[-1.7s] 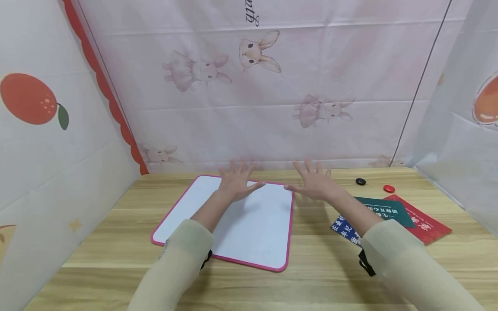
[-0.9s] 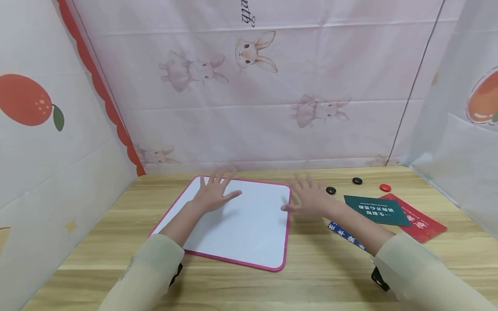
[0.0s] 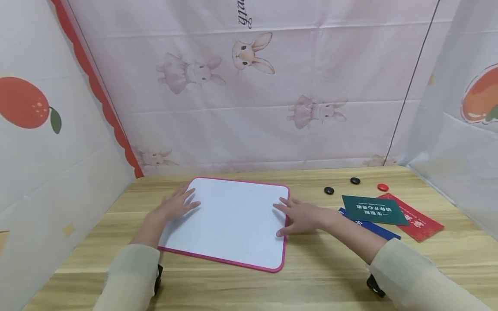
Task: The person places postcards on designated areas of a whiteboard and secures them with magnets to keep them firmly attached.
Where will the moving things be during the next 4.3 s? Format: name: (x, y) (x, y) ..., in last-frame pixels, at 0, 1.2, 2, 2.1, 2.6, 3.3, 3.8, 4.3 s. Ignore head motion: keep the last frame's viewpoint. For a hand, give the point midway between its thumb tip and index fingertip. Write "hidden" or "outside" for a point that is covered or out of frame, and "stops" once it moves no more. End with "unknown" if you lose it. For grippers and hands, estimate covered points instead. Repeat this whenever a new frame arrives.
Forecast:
pink-framed whiteboard: (227, 220) (230, 219) (237, 218) (238, 218) (247, 220) stops
left hand: (194, 195) (193, 203) (199, 206) (200, 206) (206, 209) (204, 202) (205, 210) (207, 212)
right hand: (272, 218) (274, 223) (285, 220) (286, 220) (292, 219) (288, 209) (293, 212) (294, 214)

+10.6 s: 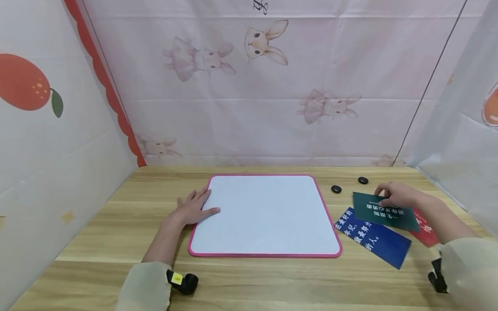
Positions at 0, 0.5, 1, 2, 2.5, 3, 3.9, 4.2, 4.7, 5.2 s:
dark green postcard: (385, 212) (384, 216) (385, 213) (377, 205) (373, 200) (368, 198) (358, 196) (355, 196) (348, 195) (342, 194)
right hand: (372, 201) (377, 202) (382, 198) (387, 197) (383, 195) (374, 193) (367, 190) (363, 190) (357, 188) (352, 187)

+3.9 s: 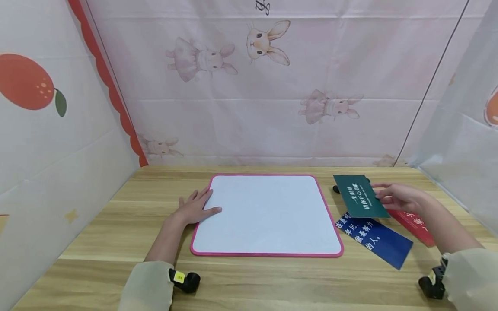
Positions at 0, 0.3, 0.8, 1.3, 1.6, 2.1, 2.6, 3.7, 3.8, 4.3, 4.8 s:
dark green postcard: (360, 196) (357, 196) (350, 195) (344, 195) (341, 195) (336, 195) (330, 196) (319, 195) (318, 196) (312, 198) (309, 201)
right hand: (368, 190) (364, 190) (359, 188) (354, 187) (350, 186) (344, 187) (337, 188) (327, 189) (326, 189) (321, 190) (318, 192)

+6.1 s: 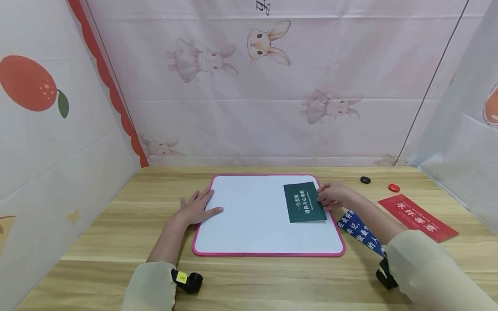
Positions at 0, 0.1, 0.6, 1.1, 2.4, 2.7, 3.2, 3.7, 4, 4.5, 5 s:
right hand: (313, 196) (313, 197) (313, 198) (313, 198) (318, 189) (325, 182) (334, 177) (335, 186) (334, 188) stops

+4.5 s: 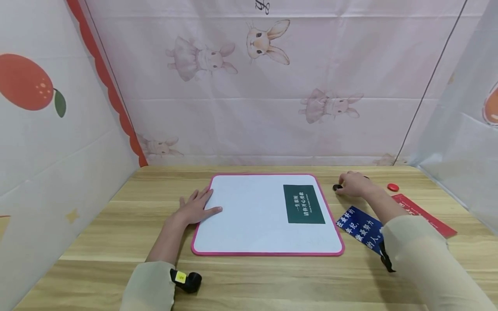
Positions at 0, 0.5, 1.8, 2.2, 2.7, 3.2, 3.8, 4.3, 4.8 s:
round black magnet: (337, 187) (337, 187) (335, 187) (332, 186) (330, 185) (328, 184) (324, 184) (320, 183) (315, 183)
right hand: (334, 188) (335, 189) (330, 190) (329, 189) (327, 189) (324, 188) (321, 187) (317, 187) (311, 186)

